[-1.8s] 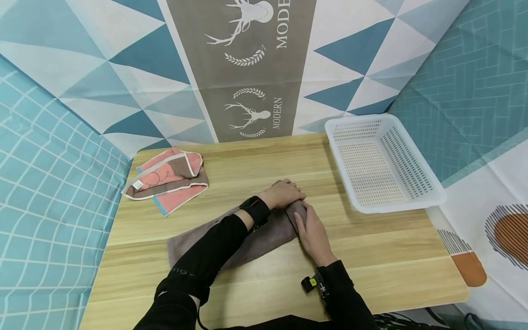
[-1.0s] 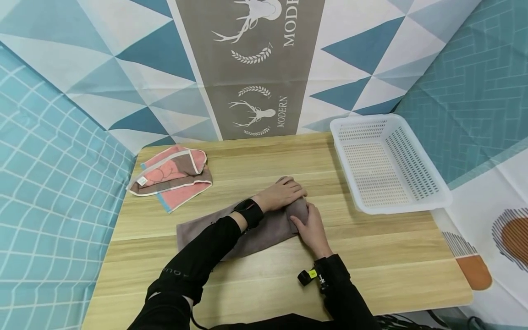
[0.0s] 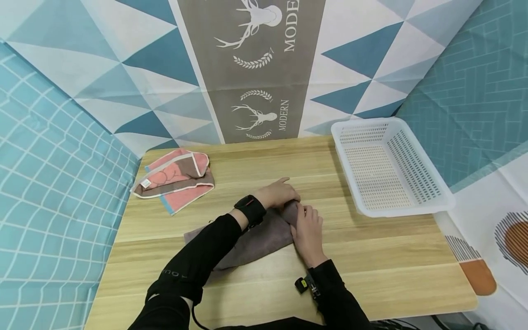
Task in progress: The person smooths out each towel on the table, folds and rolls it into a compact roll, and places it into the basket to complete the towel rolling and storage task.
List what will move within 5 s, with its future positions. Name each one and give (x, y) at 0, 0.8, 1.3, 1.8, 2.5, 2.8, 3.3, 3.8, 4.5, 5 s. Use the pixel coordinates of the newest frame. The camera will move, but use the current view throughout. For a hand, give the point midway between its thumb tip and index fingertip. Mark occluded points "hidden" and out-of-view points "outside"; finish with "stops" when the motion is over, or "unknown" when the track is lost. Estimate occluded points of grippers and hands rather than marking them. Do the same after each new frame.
plain gray-brown towel: (259, 236) (264, 231) (265, 230) (269, 236) (268, 232) (268, 233) (270, 237) (273, 232) (271, 237) (269, 238)
left hand: (287, 206) (296, 199) (295, 199) (297, 203) (292, 206) (291, 212) (289, 217) (291, 209) (281, 222) (277, 221)
right hand: (290, 215) (298, 209) (296, 211) (297, 215) (296, 213) (294, 217) (289, 219) (292, 214) (282, 223) (280, 223)

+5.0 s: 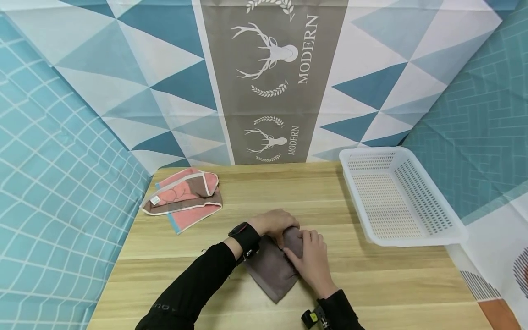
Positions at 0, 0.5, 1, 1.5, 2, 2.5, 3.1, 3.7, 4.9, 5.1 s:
plain gray-brown towel: (277, 260) (280, 255) (278, 257) (277, 259) (278, 251) (278, 251) (274, 255) (305, 230) (392, 210) (397, 211)
left hand: (286, 242) (283, 242) (281, 244) (284, 248) (282, 248) (277, 251) (269, 258) (302, 234) (383, 209) (390, 210)
right hand: (289, 244) (290, 245) (287, 247) (286, 248) (279, 248) (280, 252) (279, 257) (311, 233) (403, 213) (408, 216)

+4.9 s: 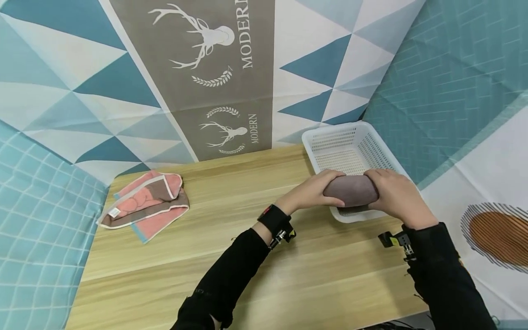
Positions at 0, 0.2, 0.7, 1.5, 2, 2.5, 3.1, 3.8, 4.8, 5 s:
plain gray-brown towel: (351, 191) (358, 192) (365, 198) (358, 198) (359, 196) (349, 199) (365, 199) stops
left hand: (343, 191) (351, 191) (357, 196) (346, 205) (347, 198) (322, 185) (245, 174) (184, 198) (155, 226) (161, 228)
right hand: (363, 193) (368, 194) (371, 204) (369, 203) (367, 199) (335, 179) (253, 180) (188, 202) (173, 216) (178, 223)

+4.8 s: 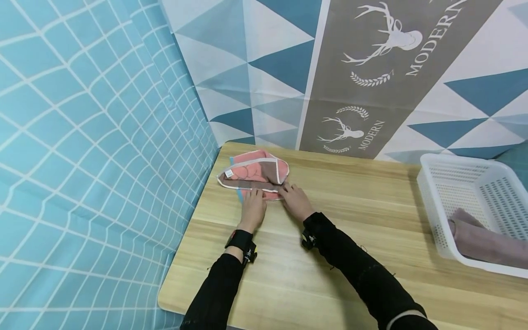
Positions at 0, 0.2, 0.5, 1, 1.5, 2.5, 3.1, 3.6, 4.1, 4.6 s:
pink and brown bear towel: (256, 175) (260, 178) (272, 182) (291, 198) (293, 199) (325, 199) (325, 203) (317, 207) (320, 200) (331, 195)
left hand: (260, 199) (264, 203) (278, 209) (264, 189) (273, 191) (283, 216) (270, 227) (268, 236) (259, 227) (250, 204)
right hand: (276, 196) (280, 203) (283, 214) (296, 235) (306, 203) (397, 188) (373, 191) (342, 180) (357, 166) (403, 157)

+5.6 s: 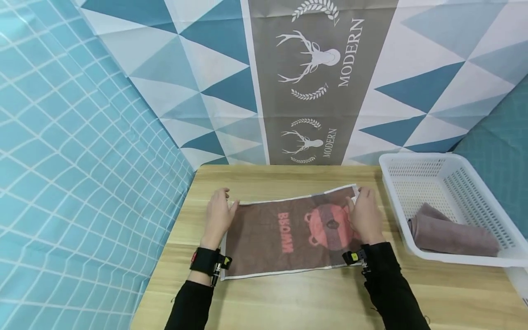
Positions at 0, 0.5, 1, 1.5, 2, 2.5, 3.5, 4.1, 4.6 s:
left hand: (230, 197) (252, 226) (247, 222) (233, 228) (225, 265) (219, 268) (211, 260) (210, 265) (205, 245)
right hand: (351, 195) (323, 212) (327, 214) (346, 230) (360, 263) (371, 270) (377, 269) (383, 273) (381, 254)

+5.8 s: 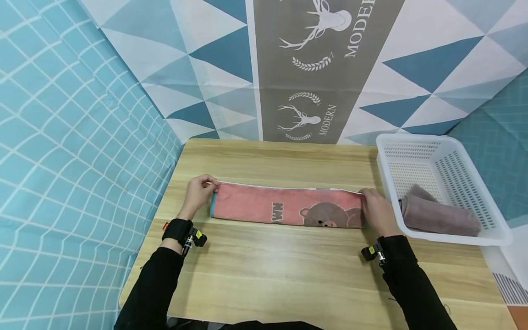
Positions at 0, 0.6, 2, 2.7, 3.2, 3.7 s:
pink and brown bear towel: (288, 206) (290, 205) (287, 205) (270, 202) (263, 203) (259, 199)
left hand: (211, 184) (234, 187) (225, 194) (288, 218) (310, 258) (295, 249)
right hand: (360, 195) (340, 198) (345, 218) (331, 237) (314, 235) (311, 240)

